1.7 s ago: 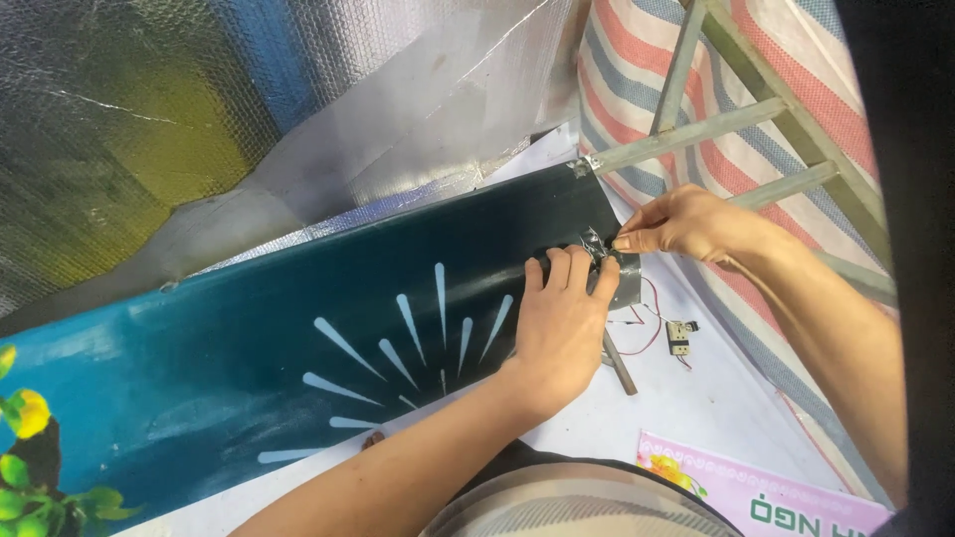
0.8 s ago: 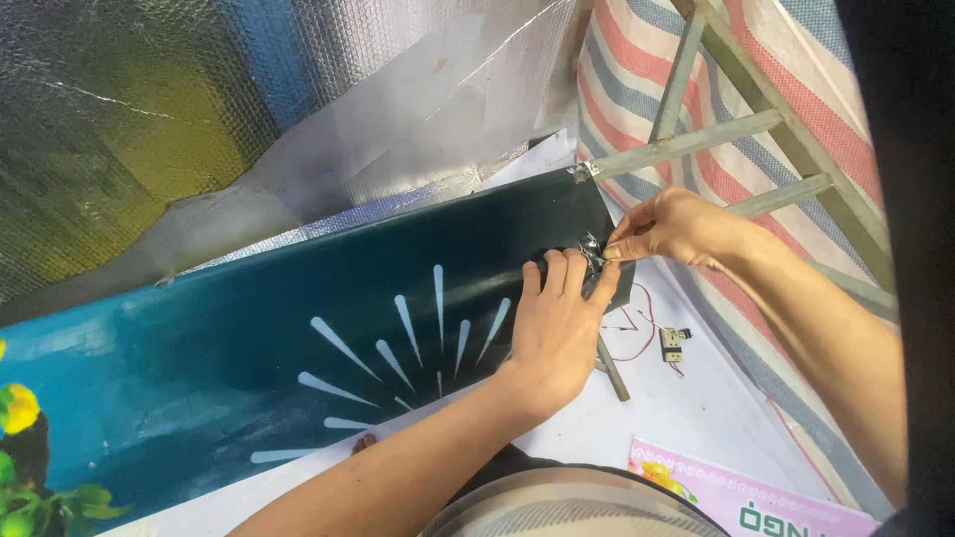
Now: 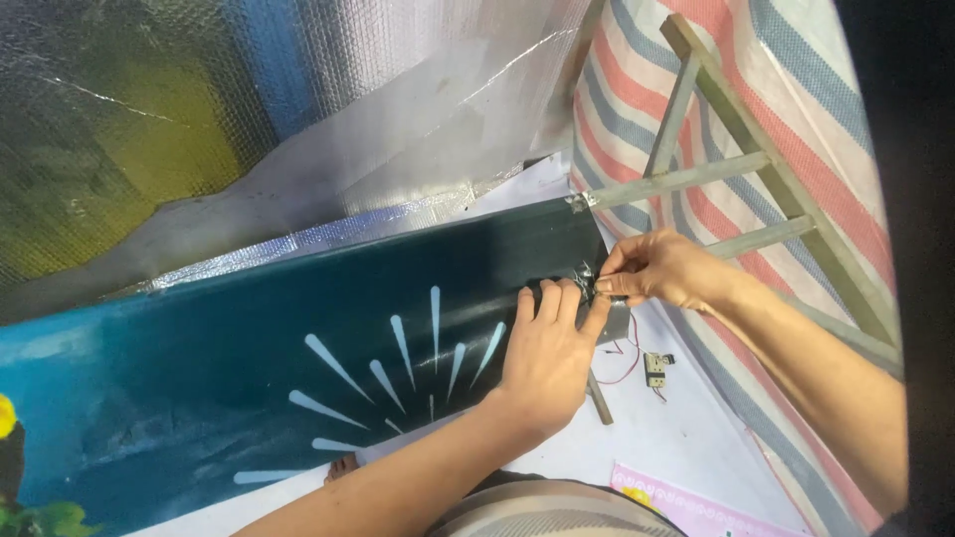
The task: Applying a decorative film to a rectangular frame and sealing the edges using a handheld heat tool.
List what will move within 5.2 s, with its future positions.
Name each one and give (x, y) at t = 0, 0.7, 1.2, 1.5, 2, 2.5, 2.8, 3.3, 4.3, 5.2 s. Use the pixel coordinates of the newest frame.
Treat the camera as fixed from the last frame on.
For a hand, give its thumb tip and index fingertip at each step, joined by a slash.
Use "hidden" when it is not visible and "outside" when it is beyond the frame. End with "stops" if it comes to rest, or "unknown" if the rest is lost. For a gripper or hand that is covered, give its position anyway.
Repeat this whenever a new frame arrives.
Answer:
left hand: (568, 358)/(598, 300) (573, 351)/(591, 295) (580, 343)/(585, 287) (579, 328)/(582, 279) (577, 333)/(591, 281) (572, 334)/(587, 283) (569, 340)/(586, 286) (569, 342)/(585, 289) (569, 345)/(575, 286) (565, 349)/(574, 287)
right hand: (596, 290)/(600, 280) (605, 288)/(610, 285) (603, 291)/(606, 284) (605, 292)/(608, 287) (608, 295)/(609, 289) (608, 287)/(613, 284) (608, 289)/(614, 289) (603, 287)/(614, 287) (615, 293)/(621, 297) (597, 290)/(615, 303)

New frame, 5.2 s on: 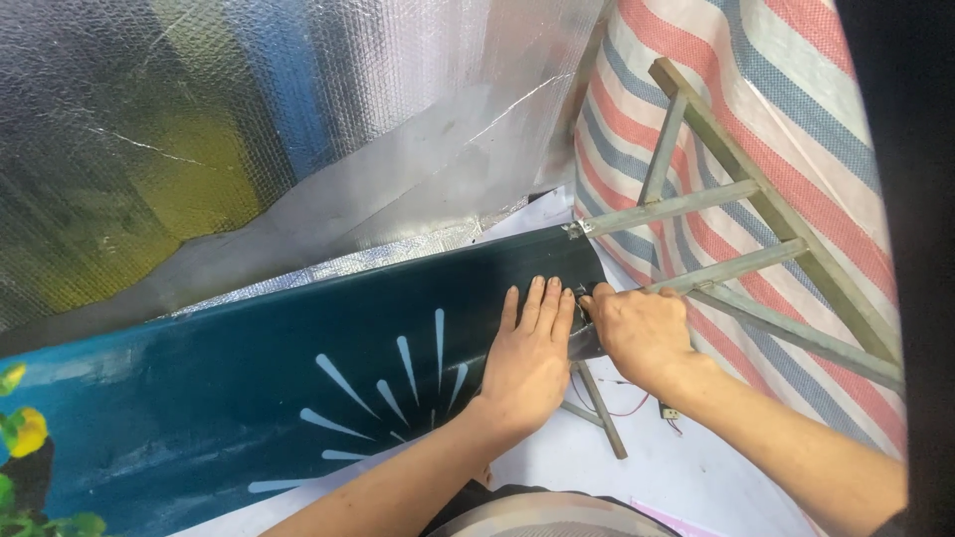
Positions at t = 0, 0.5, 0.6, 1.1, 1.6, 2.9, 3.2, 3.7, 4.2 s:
right hand: (591, 301)/(610, 314) (591, 301)/(614, 318) (590, 302)/(612, 302) (600, 318)/(601, 304) (600, 312)/(600, 306) (603, 314)/(597, 303) (598, 314)/(597, 303) (594, 307)/(602, 303) (610, 296)/(608, 291)

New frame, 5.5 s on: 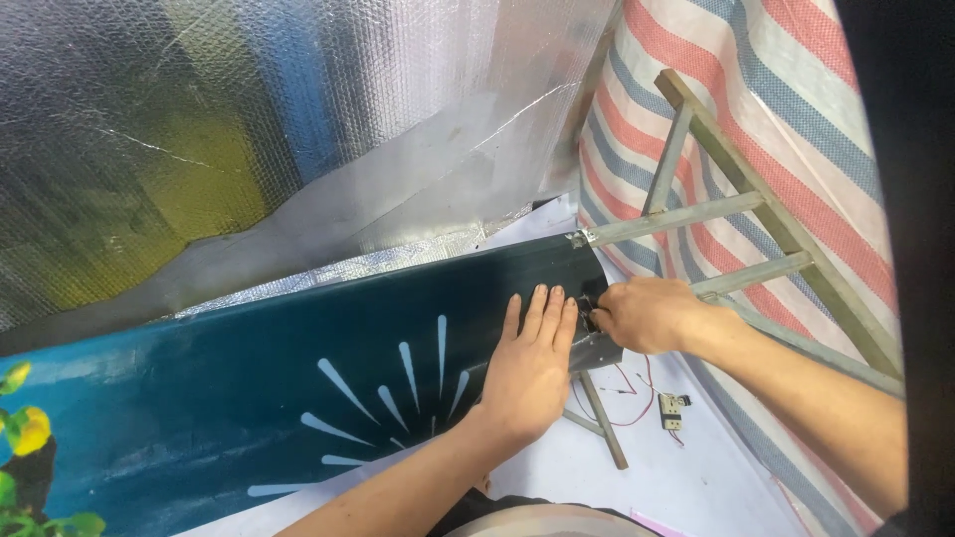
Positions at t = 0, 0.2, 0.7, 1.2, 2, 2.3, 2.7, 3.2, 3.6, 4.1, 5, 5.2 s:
teal and blue floral printed film: (303, 394) (304, 394) (304, 396) (304, 401) (307, 383) (346, 379) (377, 390) (385, 381) (391, 381) (380, 380) (367, 381) (367, 379)
left hand: (561, 373)/(575, 308) (559, 372)/(576, 308) (559, 372)/(576, 309) (561, 362)/(570, 304) (562, 370)/(583, 309) (561, 377)/(573, 302) (552, 371)/(560, 302) stops
right hand: (600, 311)/(616, 328) (599, 316)/(611, 328) (596, 319)/(606, 328) (596, 308)/(621, 325) (601, 307)/(619, 331) (588, 309)/(599, 315) (578, 306)/(596, 301) (576, 312)/(592, 307) (582, 320)/(593, 314) (586, 327)/(599, 326) (591, 316)/(586, 306) (582, 317)/(576, 303)

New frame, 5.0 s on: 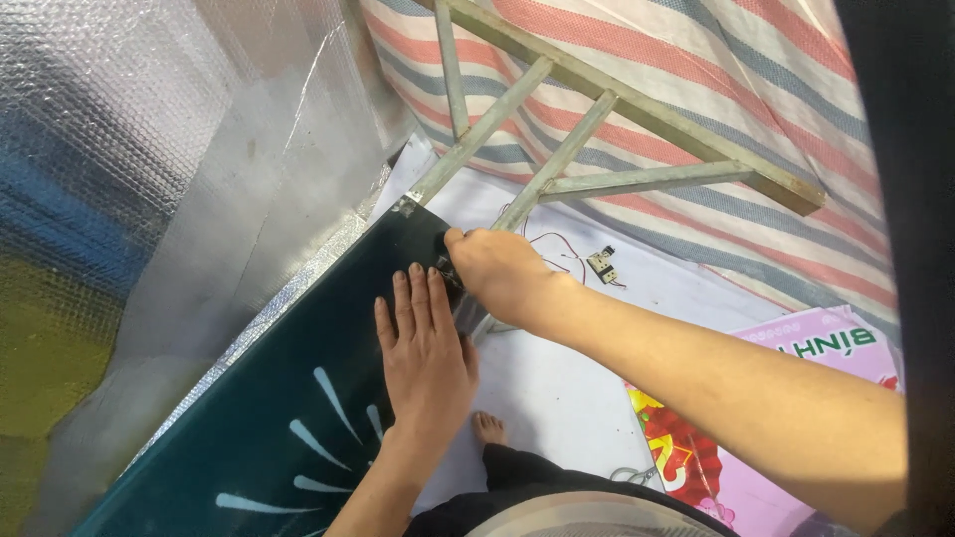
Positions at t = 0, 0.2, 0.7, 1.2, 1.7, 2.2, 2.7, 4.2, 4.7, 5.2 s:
teal and blue floral printed film: (284, 440) (286, 436) (236, 479) (218, 473) (218, 462) (215, 466) (218, 458) stops
left hand: (465, 341)/(433, 271) (462, 339)/(433, 271) (460, 339)/(432, 271) (451, 345)/(431, 276) (443, 347)/(435, 277) (446, 348)/(436, 278) (448, 349)/(441, 277) (458, 348)/(438, 278) stops
right hand: (480, 262)/(470, 255) (476, 266)/(462, 256) (471, 266)/(478, 265) (470, 275)/(481, 273) (476, 279)/(486, 277) (452, 283)/(490, 263) (479, 277)/(492, 274) (476, 278)/(486, 268) (475, 276)/(492, 266) (477, 279)/(484, 257)

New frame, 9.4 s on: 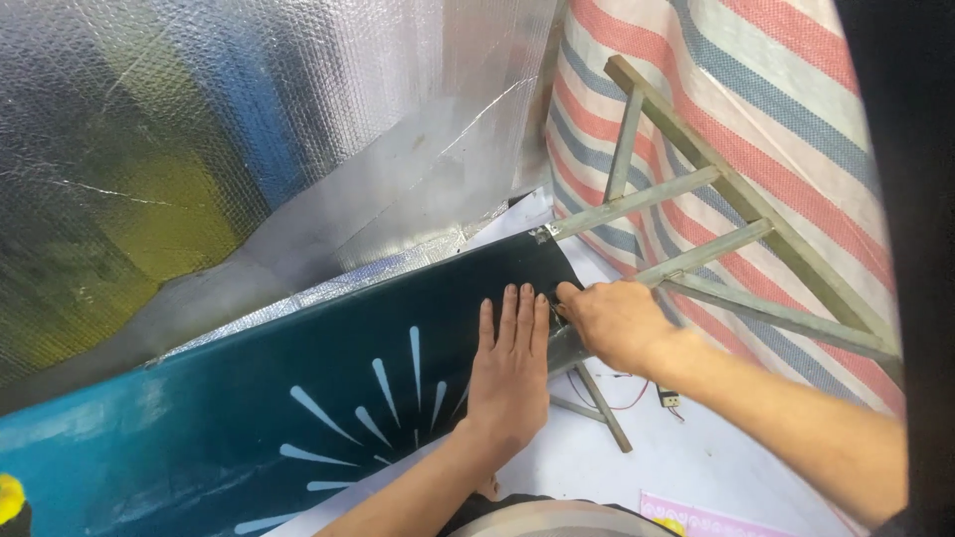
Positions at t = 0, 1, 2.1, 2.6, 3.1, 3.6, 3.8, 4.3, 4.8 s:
teal and blue floral printed film: (289, 403) (288, 403) (287, 407) (259, 437) (245, 468) (243, 451) (243, 460) (199, 486) (14, 502)
left hand: (534, 374)/(539, 303) (528, 375)/(541, 303) (545, 385)/(541, 299) (560, 357)/(518, 292) (522, 351)/(469, 307) (494, 387)/(434, 343) (502, 402)/(437, 347) (412, 490)/(379, 450) outside
right hand: (567, 311)/(585, 309) (571, 312)/(584, 314) (566, 304)/(585, 306) (555, 303)/(558, 259) (542, 303)/(538, 255) (534, 319)/(530, 278) (537, 320)/(529, 281) (441, 396)/(419, 352) outside

